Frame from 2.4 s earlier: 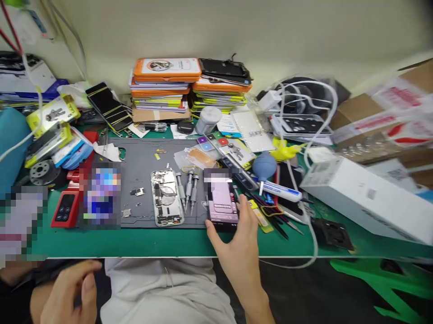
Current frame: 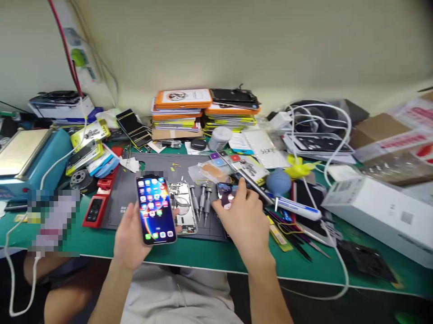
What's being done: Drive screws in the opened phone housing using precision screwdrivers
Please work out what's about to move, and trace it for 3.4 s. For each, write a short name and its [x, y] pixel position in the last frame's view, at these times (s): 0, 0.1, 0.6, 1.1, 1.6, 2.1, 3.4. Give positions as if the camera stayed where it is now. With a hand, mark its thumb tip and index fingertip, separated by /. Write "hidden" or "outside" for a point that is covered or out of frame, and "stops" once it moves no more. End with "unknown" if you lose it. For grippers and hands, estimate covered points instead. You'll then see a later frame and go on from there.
smartphone with colorful blue home screen: [156, 210] [157, 213] [151, 215] [172, 212] [188, 219] [193, 223] [196, 221]
left hand: [133, 204]/[150, 191] [140, 207]/[154, 193] [142, 228]/[141, 199] [149, 226]/[151, 197] [167, 228]/[166, 202] [166, 230]/[170, 206] [172, 236]/[172, 212]
right hand: [220, 197]/[242, 180] [220, 197]/[241, 181] [221, 199]/[246, 182] [281, 233]/[271, 215] [301, 272]/[298, 249] [195, 249]/[214, 211] [204, 236]/[200, 205]

